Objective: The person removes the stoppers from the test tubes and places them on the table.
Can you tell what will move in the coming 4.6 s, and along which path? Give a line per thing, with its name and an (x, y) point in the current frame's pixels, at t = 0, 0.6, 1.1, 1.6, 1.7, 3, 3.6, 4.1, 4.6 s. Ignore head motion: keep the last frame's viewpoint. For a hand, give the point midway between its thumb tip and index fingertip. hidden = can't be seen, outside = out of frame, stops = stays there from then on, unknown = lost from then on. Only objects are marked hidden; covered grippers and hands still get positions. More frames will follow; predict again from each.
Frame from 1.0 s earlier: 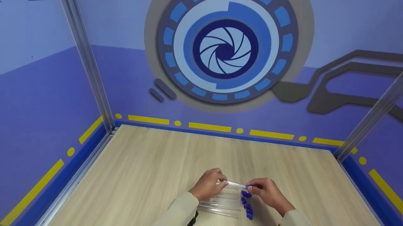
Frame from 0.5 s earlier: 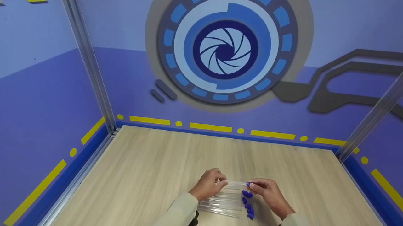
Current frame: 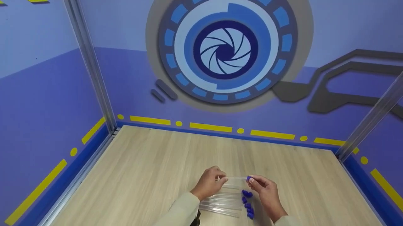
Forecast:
clear test tube: (232, 178) (233, 177) (232, 178) (230, 180) (230, 180) (228, 186) stops
blue stopper: (249, 178) (249, 178) (250, 180) (251, 181) (252, 182) (250, 194) stops
left hand: (230, 181) (230, 179) (228, 180) (228, 182) (227, 182) (225, 189) stops
right hand: (251, 180) (250, 180) (252, 181) (253, 183) (253, 184) (252, 197) stops

